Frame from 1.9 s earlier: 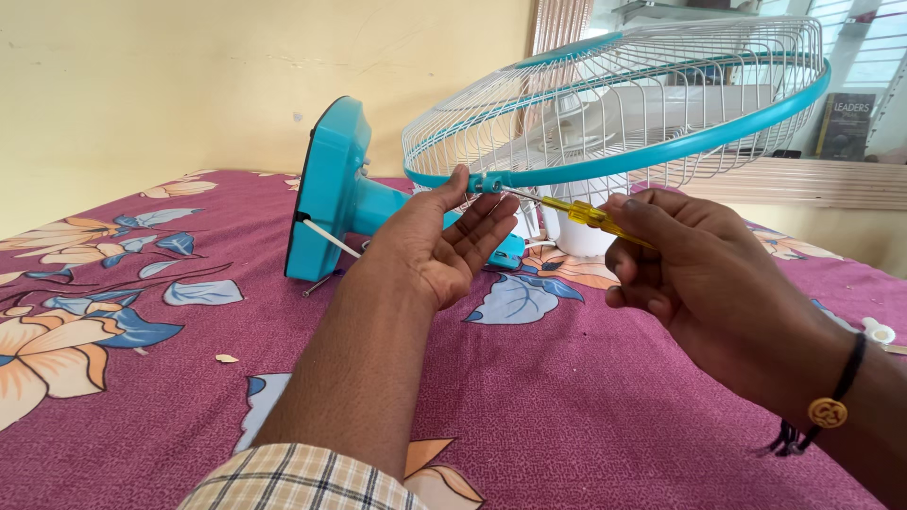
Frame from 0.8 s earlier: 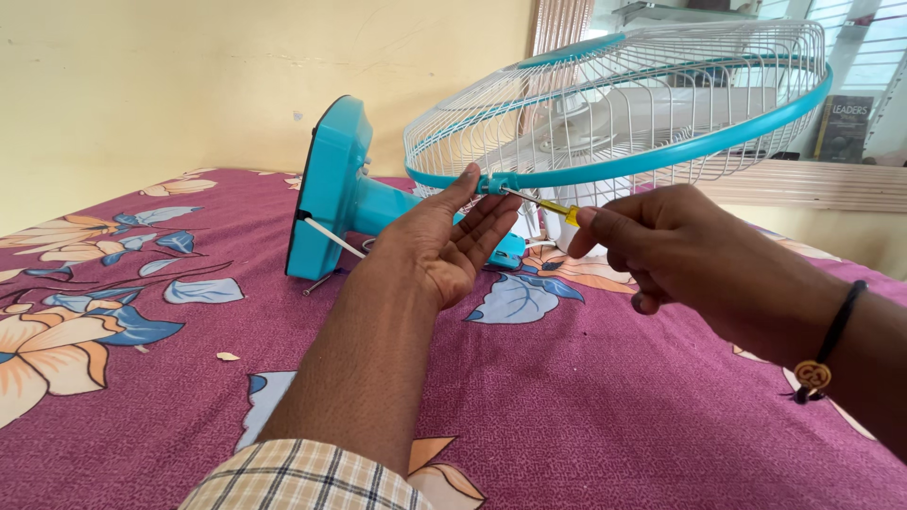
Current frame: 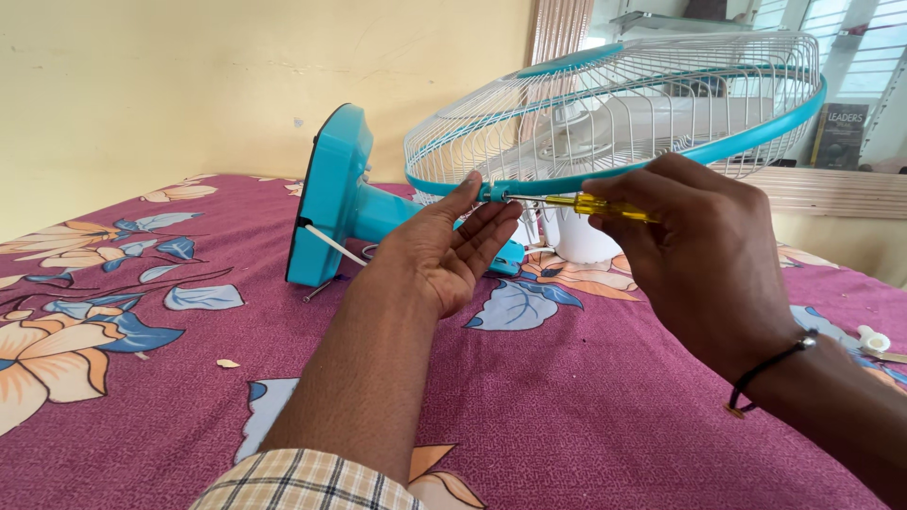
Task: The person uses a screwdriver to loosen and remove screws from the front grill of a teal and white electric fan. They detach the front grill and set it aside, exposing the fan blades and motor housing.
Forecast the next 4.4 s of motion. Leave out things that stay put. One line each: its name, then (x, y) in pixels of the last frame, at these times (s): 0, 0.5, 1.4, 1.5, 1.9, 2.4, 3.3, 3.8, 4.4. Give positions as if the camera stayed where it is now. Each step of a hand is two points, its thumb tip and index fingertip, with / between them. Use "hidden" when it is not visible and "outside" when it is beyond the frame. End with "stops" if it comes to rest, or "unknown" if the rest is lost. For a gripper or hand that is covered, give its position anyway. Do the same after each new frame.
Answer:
yellow screwdriver: (591, 205) (589, 218) (575, 218) (576, 213) (586, 195) (611, 194) (578, 223) (578, 212) (610, 196)
teal grill retaining ring: (624, 171) (622, 170) (620, 171) (621, 172) (580, 176) (621, 169) stops
right hand: (599, 219)/(590, 190) (610, 214)/(582, 249) (585, 216)/(570, 253) (585, 209)/(573, 247) (595, 209)/(593, 183) (635, 203)/(608, 233) (590, 213)/(572, 266) (586, 210)/(575, 240) (617, 214)/(611, 178)

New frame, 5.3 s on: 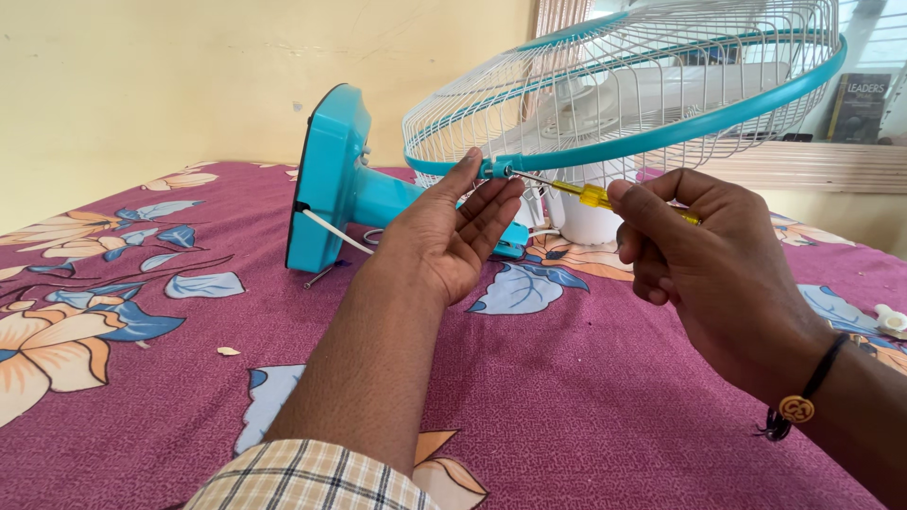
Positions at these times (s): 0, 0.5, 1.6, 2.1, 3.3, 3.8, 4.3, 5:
yellow screwdriver: (595, 195) (595, 192) (605, 187) (601, 178) (604, 186) stops
right hand: (624, 187)/(622, 214) (621, 189)/(620, 203) (640, 169)/(633, 208) (624, 167)/(624, 193) (638, 169)/(624, 210) (626, 181)/(621, 196) (621, 194)/(612, 212) (614, 204)/(635, 197)

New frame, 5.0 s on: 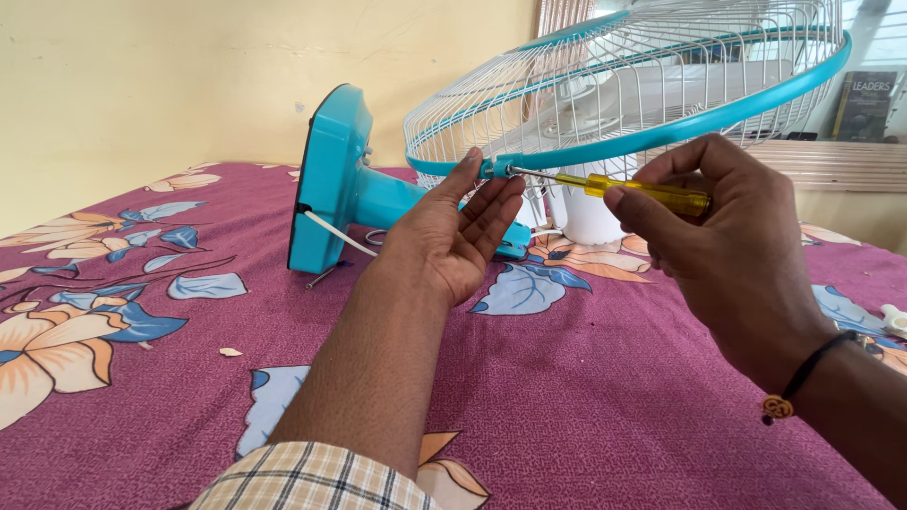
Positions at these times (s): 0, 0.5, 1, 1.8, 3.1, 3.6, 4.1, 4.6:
yellow screwdriver: (602, 186) (610, 185) (611, 187) (602, 194) (626, 175) (602, 187) (599, 178) (639, 158)
right hand: (618, 202)/(640, 196) (639, 193)/(644, 194) (647, 195)/(628, 205) (642, 188)/(619, 213) (654, 158)/(646, 198) (637, 169)/(617, 206) (607, 190)/(633, 170) (666, 168)/(676, 157)

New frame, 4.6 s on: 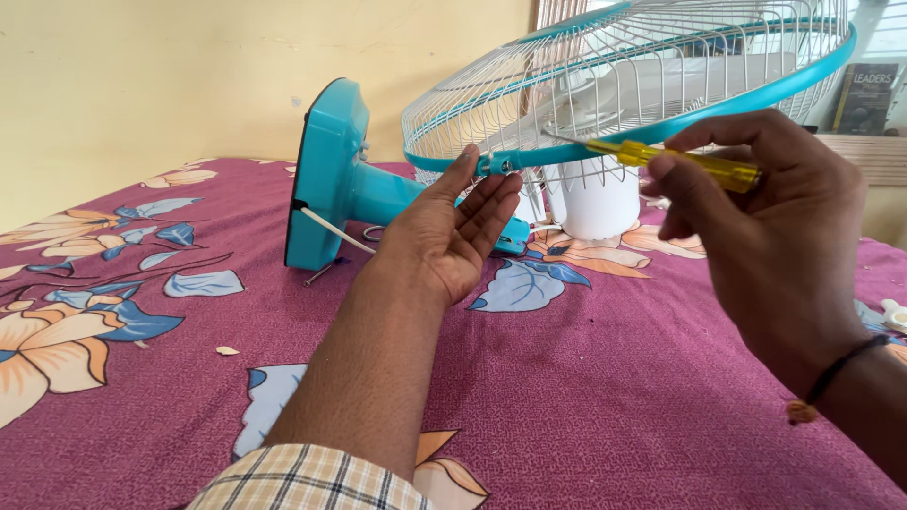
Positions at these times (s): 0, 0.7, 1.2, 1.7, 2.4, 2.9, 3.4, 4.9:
yellow screwdriver: (641, 154) (620, 170) (613, 175) (604, 174) (629, 168) (611, 176) (606, 180) (615, 178)
right hand: (667, 165)/(678, 154) (667, 162)/(653, 191) (659, 164)/(644, 188) (634, 182)/(629, 181) (676, 158)/(655, 190) (667, 153)/(637, 198) (646, 176)/(626, 208) (664, 165)/(640, 198)

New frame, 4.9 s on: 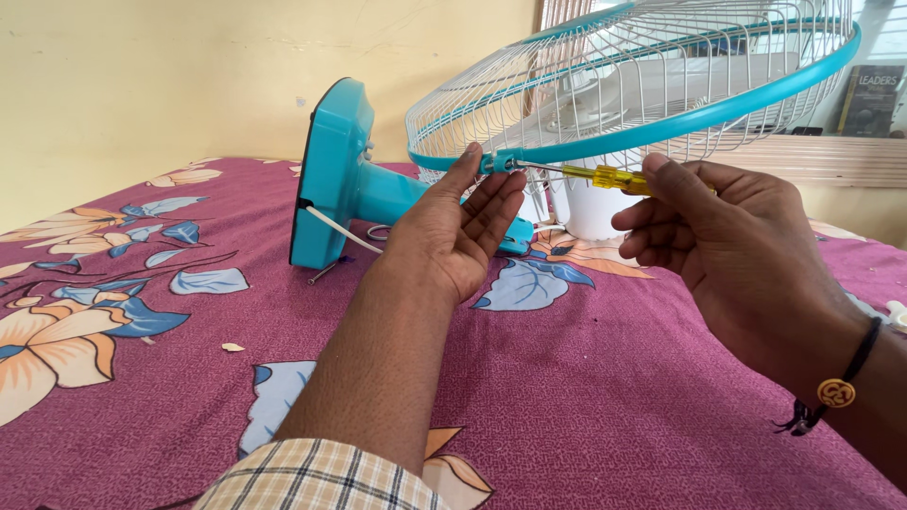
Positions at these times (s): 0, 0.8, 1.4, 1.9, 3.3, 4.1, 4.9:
yellow screwdriver: (614, 177) (613, 170) (636, 160) (610, 180) (629, 160) (608, 183) (630, 164)
right hand: (663, 164)/(639, 197) (639, 183)/(636, 164) (682, 150)/(660, 180) (663, 161)/(637, 202) (664, 152)/(648, 169) (645, 155)/(635, 212) (680, 147)/(655, 177)

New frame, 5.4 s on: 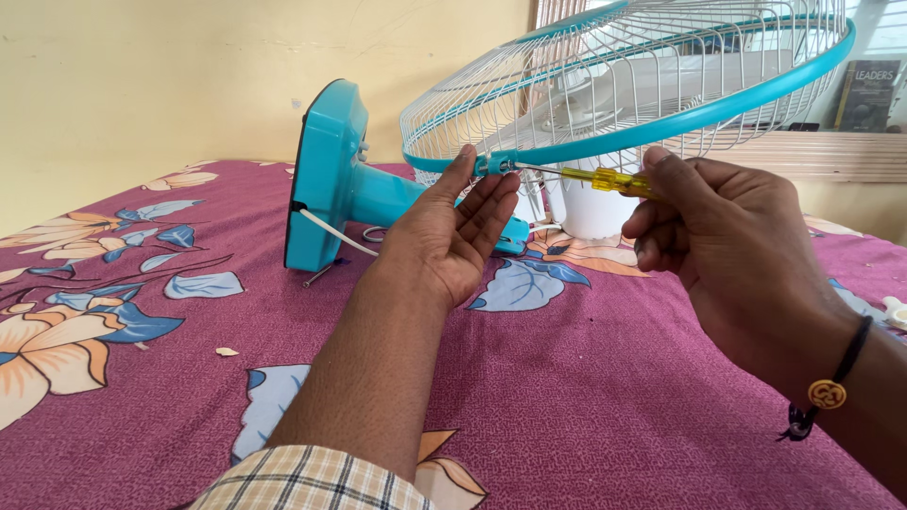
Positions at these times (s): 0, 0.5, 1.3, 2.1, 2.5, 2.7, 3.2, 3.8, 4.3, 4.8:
yellow screwdriver: (612, 180) (605, 176) (605, 173) (626, 198) (595, 282) (583, 305) (574, 307) (562, 306) stops
teal grill retaining ring: (631, 137) (627, 137) (627, 138) (633, 136) (754, 175) (654, 202) (647, 199) (647, 199) (642, 205) (422, 167)
small metal screw: (506, 166) (502, 165) (503, 167) (507, 166) (507, 166) (507, 166) (507, 166) (507, 166) (635, 237) (609, 158)
left hand: (471, 151)/(483, 177) (468, 149)/(481, 175) (470, 151)/(482, 176) (473, 151)/(483, 175) (471, 149)/(481, 172) (480, 153)/(485, 171) (480, 153)/(484, 169) (473, 155)/(479, 169) (457, 158)/(474, 176) (440, 172)/(472, 182)
right hand: (661, 158)/(636, 197) (637, 172)/(628, 188) (631, 171)/(626, 172) (668, 188)/(645, 202) (610, 283)/(605, 275) (595, 301)/(588, 287) (590, 305)/(580, 295) (712, 295)/(701, 281) (651, 250)/(646, 244) (635, 187)/(631, 178)

